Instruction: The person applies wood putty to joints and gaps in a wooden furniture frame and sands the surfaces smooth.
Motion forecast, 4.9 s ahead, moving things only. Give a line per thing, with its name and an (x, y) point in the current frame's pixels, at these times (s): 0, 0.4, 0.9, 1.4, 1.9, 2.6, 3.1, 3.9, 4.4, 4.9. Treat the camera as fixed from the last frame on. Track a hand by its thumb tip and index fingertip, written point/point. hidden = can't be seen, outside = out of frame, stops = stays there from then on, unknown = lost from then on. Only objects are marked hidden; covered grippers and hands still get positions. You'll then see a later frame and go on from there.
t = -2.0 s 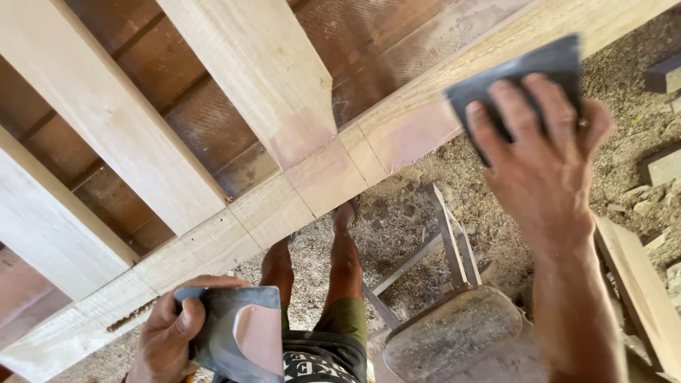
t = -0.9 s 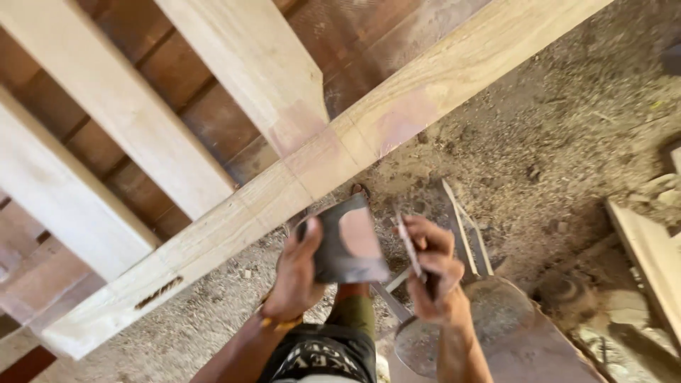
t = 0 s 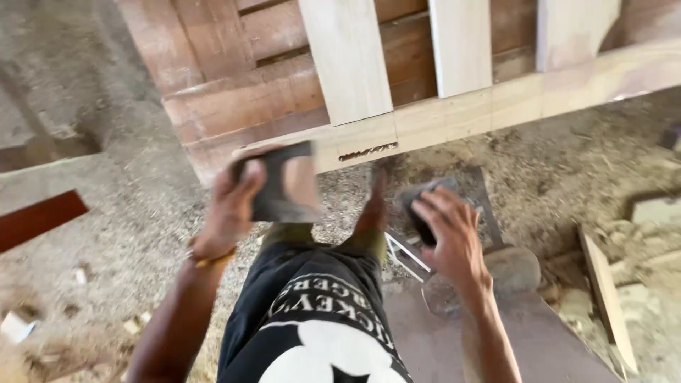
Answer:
dark metal putty scraper: (279, 183) (277, 196) (328, 163) (300, 134) (290, 108) (315, 149) (319, 153) (262, 89) (254, 92) (237, 97)
dark metal putty scraper: (428, 209) (485, 128) (476, 115) (450, 117) (464, 119) (361, 175) (347, 166) (379, 141) (371, 130) (357, 138)
left hand: (263, 169)/(280, 156) (252, 172)/(274, 166) (306, 138)/(324, 140) (282, 107)/(304, 116) (267, 78)/(285, 102) (301, 112)/(324, 118) (314, 130)/(332, 132) (235, 63)/(260, 79) (224, 64)/(257, 76) (202, 79)/(217, 116)
right hand: (422, 238)/(420, 202) (477, 164)/(478, 119) (451, 151)/(465, 110) (452, 144)/(455, 108) (462, 142)/(466, 113) (365, 190)/(351, 155) (348, 197)/(323, 158) (372, 174)/(364, 133) (368, 170)/(358, 120) (354, 179)/(340, 136)

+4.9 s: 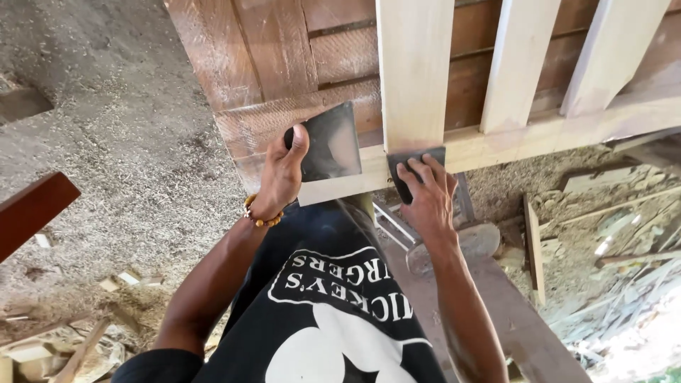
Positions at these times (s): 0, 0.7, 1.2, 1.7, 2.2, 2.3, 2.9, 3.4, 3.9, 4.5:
dark metal putty scraper: (327, 144) (352, 183) (342, 204) (139, 172) (143, 155) (142, 153) (227, 156) (227, 165) (166, 141) (177, 150)
dark metal putty scraper: (414, 170) (386, 213) (381, 203) (307, 160) (293, 166) (300, 165) (265, 176) (276, 157) (304, 154) (304, 164)
left hand: (300, 130)/(300, 154) (329, 165)/(348, 161) (331, 193)/(340, 176) (89, 183)/(120, 146) (100, 150)/(139, 129) (98, 148)/(140, 128) (188, 145)/(224, 136) (197, 149)/(225, 141) (131, 130)/(164, 112) (144, 140)/(180, 124)
right hand: (405, 204)/(401, 169) (389, 221)/(375, 201) (390, 230)/(360, 208) (321, 171)/(298, 156) (316, 170)/(287, 160) (323, 170)/(293, 163) (273, 180)/(236, 161) (306, 187)/(250, 168) (326, 156)/(294, 148) (316, 173)/(296, 162)

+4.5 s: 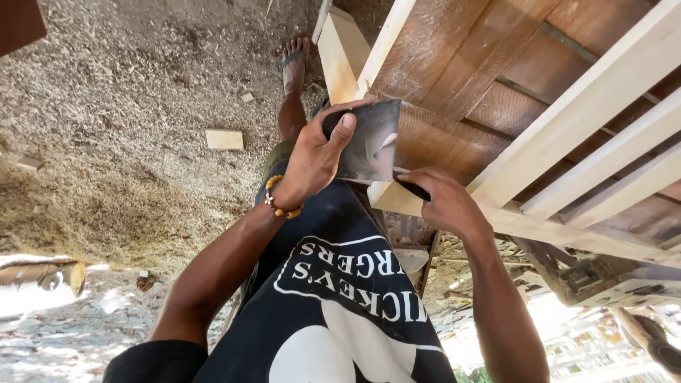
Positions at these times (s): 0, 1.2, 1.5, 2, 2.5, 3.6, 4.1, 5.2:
dark metal putty scraper: (365, 139) (395, 245) (365, 232) (329, 238) (331, 216) (532, 346) outside (606, 354)
dark metal putty scraper: (412, 185) (413, 259) (401, 254) (420, 233) (402, 218) (489, 362) outside (558, 338)
left hand: (353, 119)/(369, 108) (397, 241)/(401, 227) (356, 239)/(362, 212) (318, 224)/(321, 221) (310, 197)/(328, 204) (514, 361)/(530, 335) outside (629, 354)/(613, 349)
right hand: (424, 200)/(402, 177) (393, 276)/(403, 257) (383, 270)/(389, 250) (400, 243)/(414, 222) (378, 241)/(393, 215) (466, 361)/(497, 367) outside (568, 339)/(568, 332)

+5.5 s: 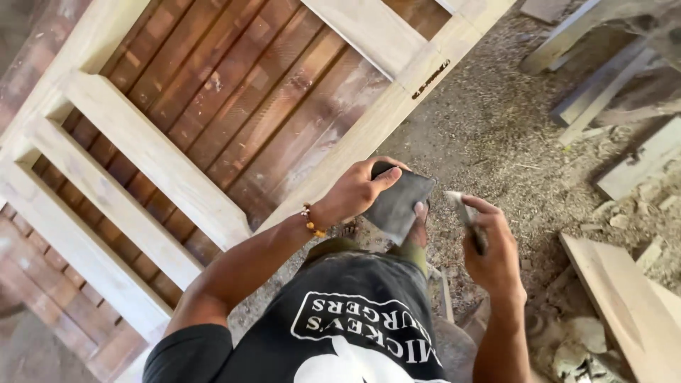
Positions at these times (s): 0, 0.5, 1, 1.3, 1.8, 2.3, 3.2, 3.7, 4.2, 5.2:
dark metal putty scraper: (399, 200) (402, 73) (368, 122) (386, 116) (403, 102) (387, 65) (237, 99) (255, 110) (257, 109) (284, 100)
dark metal putty scraper: (468, 220) (474, 146) (454, 84) (459, 89) (478, 85) (428, 52) outside outside outside outside
left hand: (401, 175)/(405, 173) (394, 59)/(390, 74) (357, 96)/(357, 109) (380, 95)/(372, 113) (383, 81)/(387, 90) (364, 55)/(377, 56) (217, 105)/(228, 106) (237, 116)/(253, 117) (242, 114)/(256, 115) (266, 107)/(286, 113)
right hand: (460, 226)/(466, 208) (469, 152)/(463, 133) (446, 94)/(453, 81) (452, 100)/(460, 81) (476, 99)/(476, 72) (441, 72)/(421, 52) outside outside outside outside

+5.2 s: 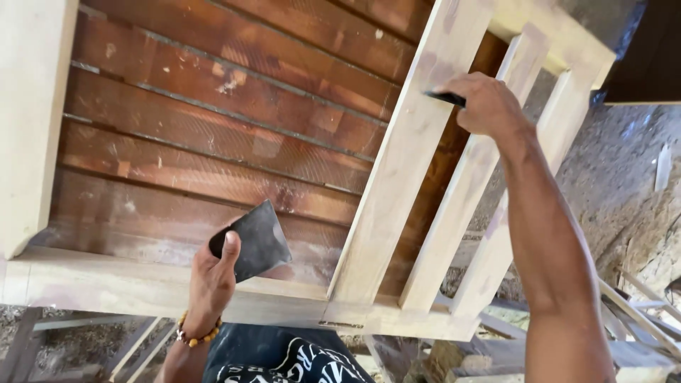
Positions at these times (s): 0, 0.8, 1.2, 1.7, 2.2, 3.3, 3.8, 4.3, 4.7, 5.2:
dark metal putty scraper: (253, 242) (260, 235) (262, 237) (288, 267) (219, 376) outside outside outside outside outside
dark metal putty scraper: (447, 98) (454, 90) (449, 106) (322, 318) (275, 370) (107, 307) outside outside outside outside
left hand: (231, 233)/(240, 241) (227, 230)/(254, 217) (223, 229)/(253, 221) (260, 257)/(276, 234) (198, 371)/(206, 335) outside outside outside outside outside
right hand: (473, 104)/(441, 82) (462, 99)/(450, 80) (451, 116)/(449, 95) (317, 313)/(308, 288) (268, 379)/(270, 340) (144, 308)/(82, 285) outside outside outside outside

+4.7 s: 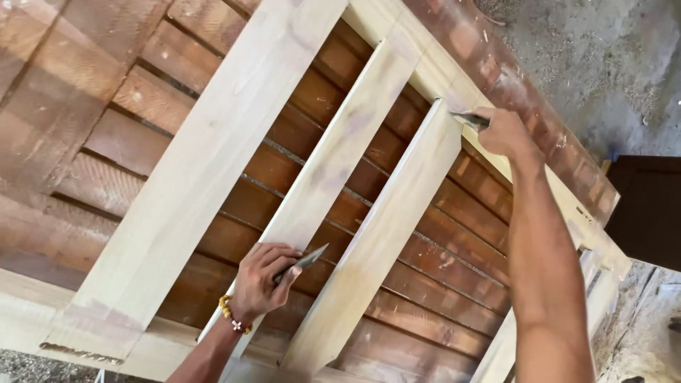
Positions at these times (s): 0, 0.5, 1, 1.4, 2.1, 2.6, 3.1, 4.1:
dark metal putty scraper: (304, 262) (304, 263) (298, 269) (373, 381) outside outside outside outside
dark metal putty scraper: (470, 120) (471, 107) (432, 179) outside outside outside outside outside
left hand: (299, 269)/(297, 267) (298, 270)/(294, 267) (286, 270)/(285, 260) (357, 365)/(373, 349) outside outside outside outside
right hand: (484, 131)/(466, 115) (475, 118)/(463, 101) (435, 183)/(432, 168) outside outside outside outside outside

